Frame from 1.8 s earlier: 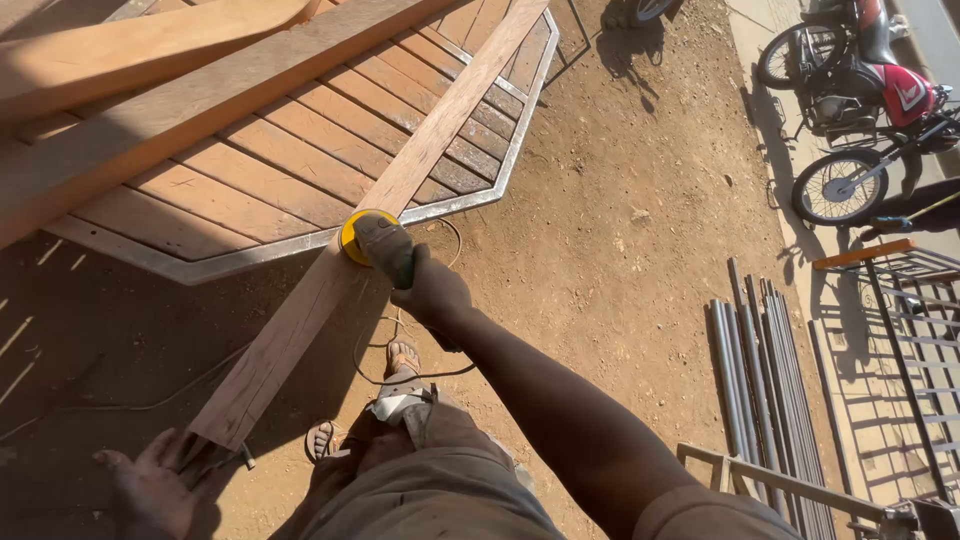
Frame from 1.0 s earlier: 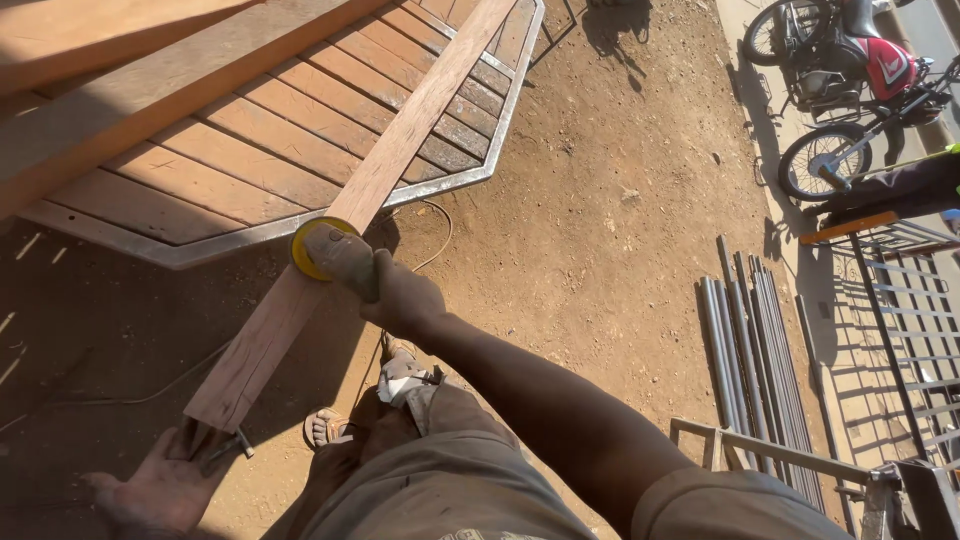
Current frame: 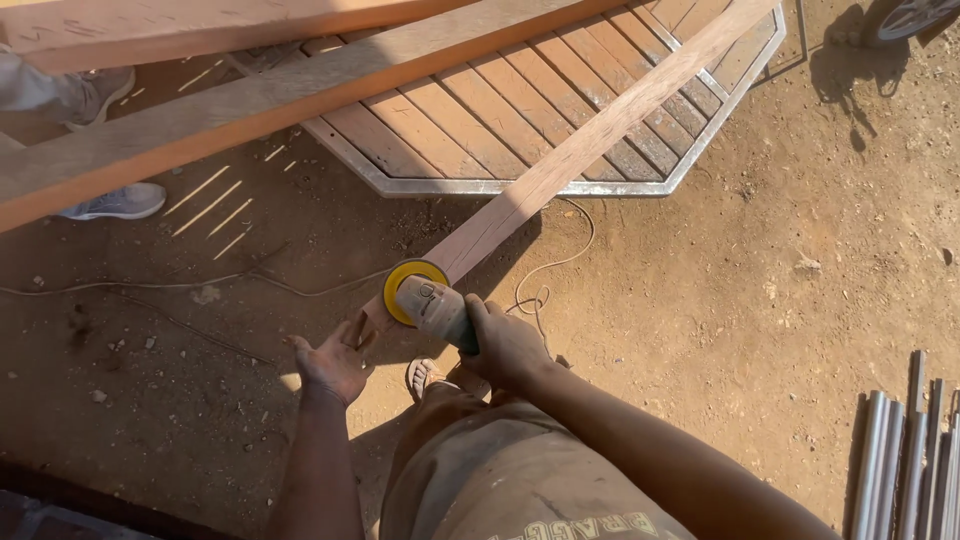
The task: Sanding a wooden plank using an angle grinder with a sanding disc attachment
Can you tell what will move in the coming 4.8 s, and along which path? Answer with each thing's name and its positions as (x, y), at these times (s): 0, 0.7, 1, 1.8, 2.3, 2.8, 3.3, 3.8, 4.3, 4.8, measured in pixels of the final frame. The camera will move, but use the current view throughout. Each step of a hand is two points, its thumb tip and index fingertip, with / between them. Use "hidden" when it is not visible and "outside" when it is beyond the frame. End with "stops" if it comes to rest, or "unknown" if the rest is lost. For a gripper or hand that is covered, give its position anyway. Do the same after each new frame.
angle grinder with yellow sanding disc: (439, 310) (473, 292) (587, 198) (716, 79) (703, 92) (651, 78) (759, 29) outside (790, 0) outside
long straight pale wooden plank: (567, 160) (582, 145) (612, 122) (642, 98) (662, 84) (638, 95) (617, 104) (672, 70) stops
left hand: (288, 346)/(347, 318) (294, 326)/(347, 319) (396, 285)/(348, 289) (488, 257)/(460, 230) (577, 185)/(557, 150) unknown
right hand: (467, 358)/(468, 302) (490, 340)/(501, 288) (582, 241)/(602, 221) (706, 116)/(729, 99) (692, 112)/(710, 111) (673, 111)/(675, 87) (767, 56)/(777, 44) (845, 10)/(865, 8) (805, 28)/(807, 12) (830, 17)/(850, 9)

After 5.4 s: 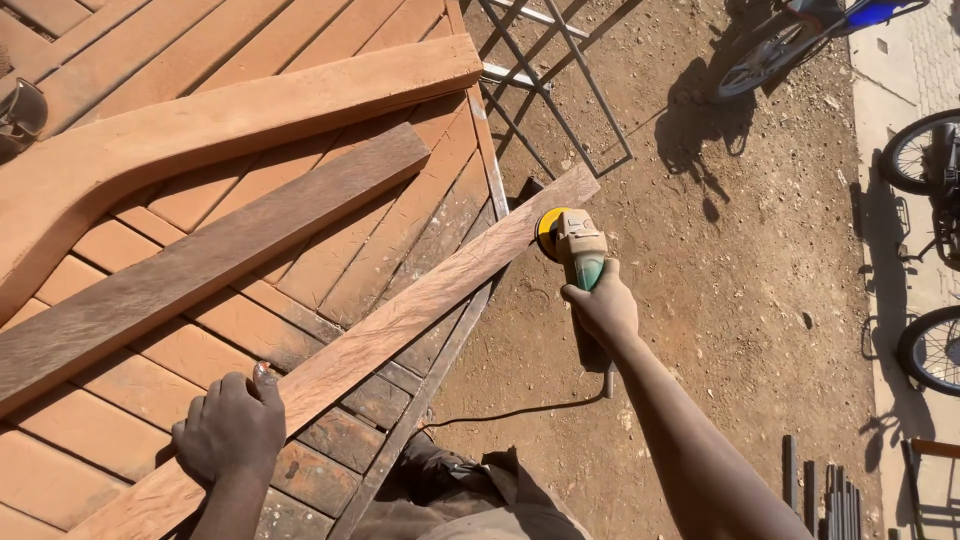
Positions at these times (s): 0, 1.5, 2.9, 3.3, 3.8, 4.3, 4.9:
angle grinder with yellow sanding disc: (583, 253) (528, 270) (401, 352) (491, 331) (263, 451) (437, 326) (156, 537)
long straight pale wooden plank: (298, 399) (263, 418) (250, 429) (240, 440) (194, 473) (201, 460) (194, 458)
left hand: (261, 367)/(251, 394) (173, 417)/(167, 447) (163, 423)/(163, 438) (201, 512)/(139, 469) outside/(72, 492) outside outside
right hand: (564, 292)/(597, 280) (519, 321)/(552, 299) (408, 409)/(437, 373) (476, 379)/(510, 354) (286, 513)/(318, 452) (421, 378)/(462, 344) outside/(216, 496)

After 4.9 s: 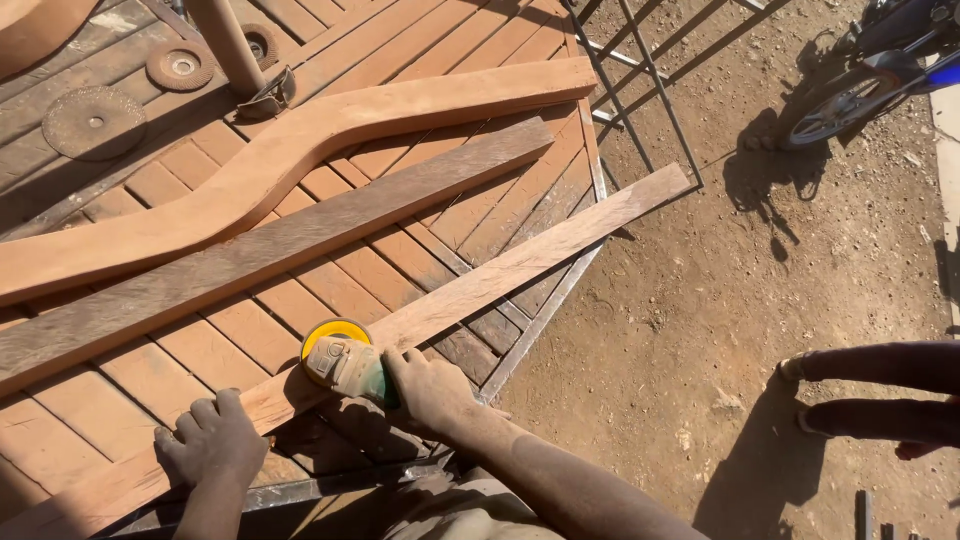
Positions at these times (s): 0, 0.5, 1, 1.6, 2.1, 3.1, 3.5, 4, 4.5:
angle grinder with yellow sanding disc: (358, 370) (572, 260) (470, 317) (687, 189) (565, 272) (593, 263) (684, 205) (588, 253) (660, 228)
long straight pale wooden plank: (348, 354) (371, 345) (358, 355) (426, 318) (387, 358) (398, 355) (400, 348) stops
left hand: (275, 438)/(225, 401) (267, 435)/(223, 401) (300, 429)/(223, 410) (519, 287)/(503, 259) (467, 337)/(452, 310) (452, 357)/(423, 318) stops
right hand: (398, 412)/(398, 351) (561, 307)/(590, 292) (493, 362)/(500, 316) (673, 226)/(699, 212) (584, 314)/(594, 279) (617, 297)/(627, 271) (676, 240)/(699, 231) (607, 292)/(622, 267) (657, 265)/(679, 251)

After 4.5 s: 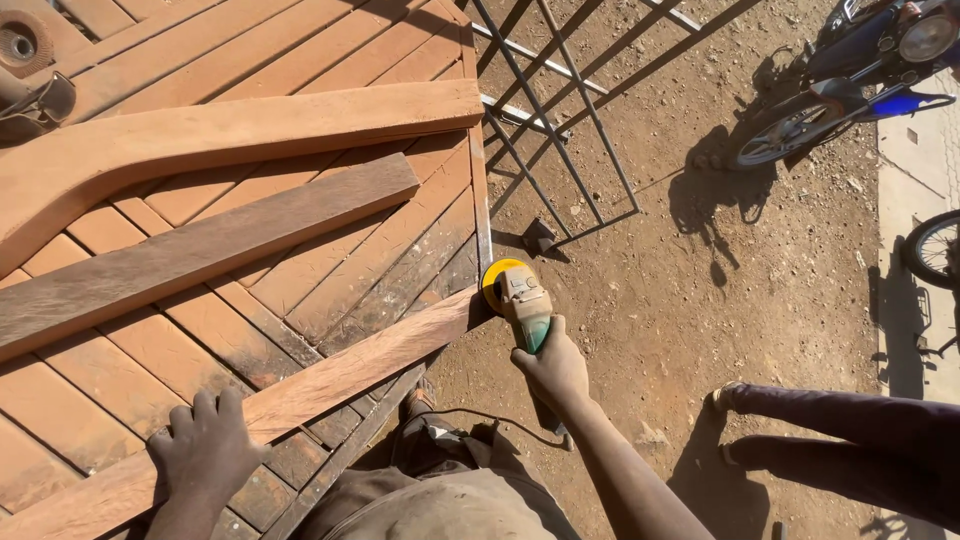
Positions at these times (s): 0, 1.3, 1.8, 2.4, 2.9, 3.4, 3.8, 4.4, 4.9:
angle grinder with yellow sanding disc: (526, 306) (507, 353) (501, 343) (543, 320) (540, 325) (346, 418) (517, 330) (344, 427) (377, 402)
long straight pale wooden plank: (195, 440) (225, 428) (214, 437) (199, 442) (198, 449) (146, 470) (151, 472) stops
left hand: (273, 452)/(230, 408) (267, 460)/(216, 405) (273, 461)/(222, 408) (264, 452)/(228, 407) (268, 451)/(235, 403) (235, 475)/(191, 426) (141, 524)/(87, 457) (108, 523)/(91, 468) (114, 520)/(97, 467)
right hand: (517, 352)/(547, 334) (515, 402)/(535, 373) (505, 395)/(530, 370) (530, 364)/(560, 352) (522, 371)/(554, 357) (360, 478)/(386, 423) (495, 376)/(531, 366) (353, 499)/(383, 443) (368, 462)/(404, 431)

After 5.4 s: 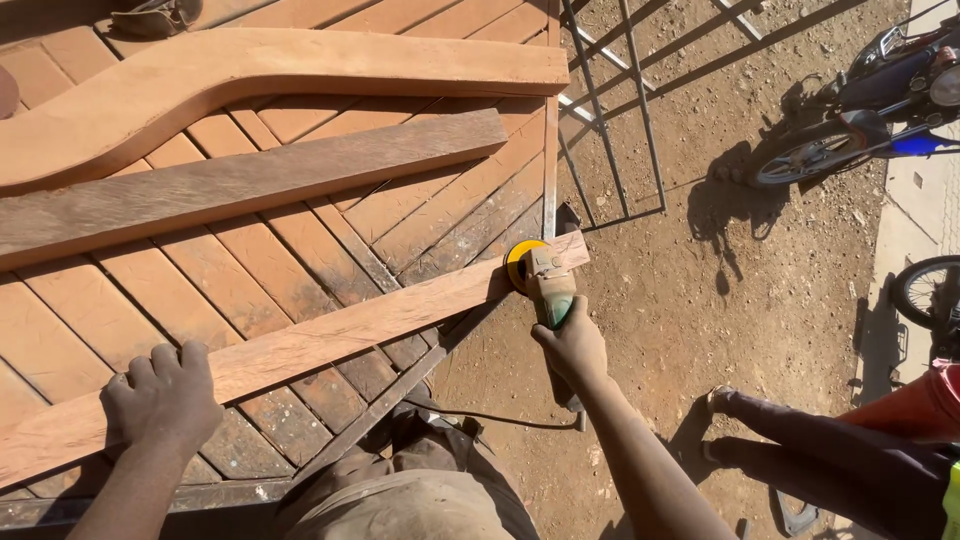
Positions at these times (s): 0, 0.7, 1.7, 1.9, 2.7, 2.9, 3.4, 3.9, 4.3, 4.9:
angle grinder with yellow sanding disc: (550, 287) (466, 311) (469, 295) (570, 260) (497, 298) (457, 316) (412, 336) (521, 273) (638, 250) (522, 301)
long straight pale wooden plank: (246, 368) (266, 359) (263, 364) (265, 364) (262, 365) (262, 363) (262, 366) (268, 365) stops
left hand: (197, 402)/(194, 357) (197, 409)/(182, 370) (196, 411)/(180, 370) (191, 411)/(178, 373) (192, 414)/(180, 373) (186, 409)/(180, 373) (187, 414)/(180, 373) (187, 418)/(178, 378) (180, 418)/(167, 384) (178, 418)/(159, 377)
right hand: (537, 328)/(568, 317) (484, 360)/(502, 330) (484, 341)/(498, 313) (558, 305)/(586, 293) (501, 350)/(521, 316) (474, 370)/(486, 328) (434, 385)/(446, 341) (514, 320)/(541, 304) (614, 283)/(637, 280) (523, 349)/(547, 326)

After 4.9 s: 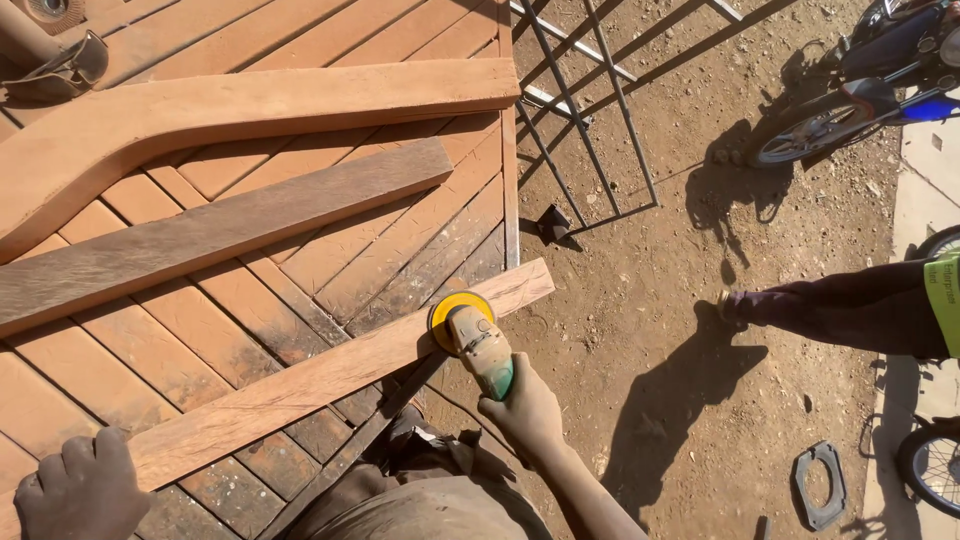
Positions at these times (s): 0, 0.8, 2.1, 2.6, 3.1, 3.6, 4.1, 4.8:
angle grinder with yellow sanding disc: (482, 348) (579, 311) (369, 396) (315, 426) (218, 466) (435, 376) (215, 446) (208, 507)
long straight pale wooden plank: (234, 420) (233, 418) (145, 451) (94, 485) (105, 480) (127, 468) (64, 494) outside
left hand: (130, 493)/(106, 453) (195, 476)/(141, 429) (135, 505)/(57, 445) outside outside outside outside outside
right hand: (483, 403)/(510, 374) (559, 354)/(589, 343) (362, 457)/(399, 428) (305, 490)/(348, 457) (232, 536)/(267, 488) (413, 429)/(455, 409) (208, 514)/(252, 477) outside

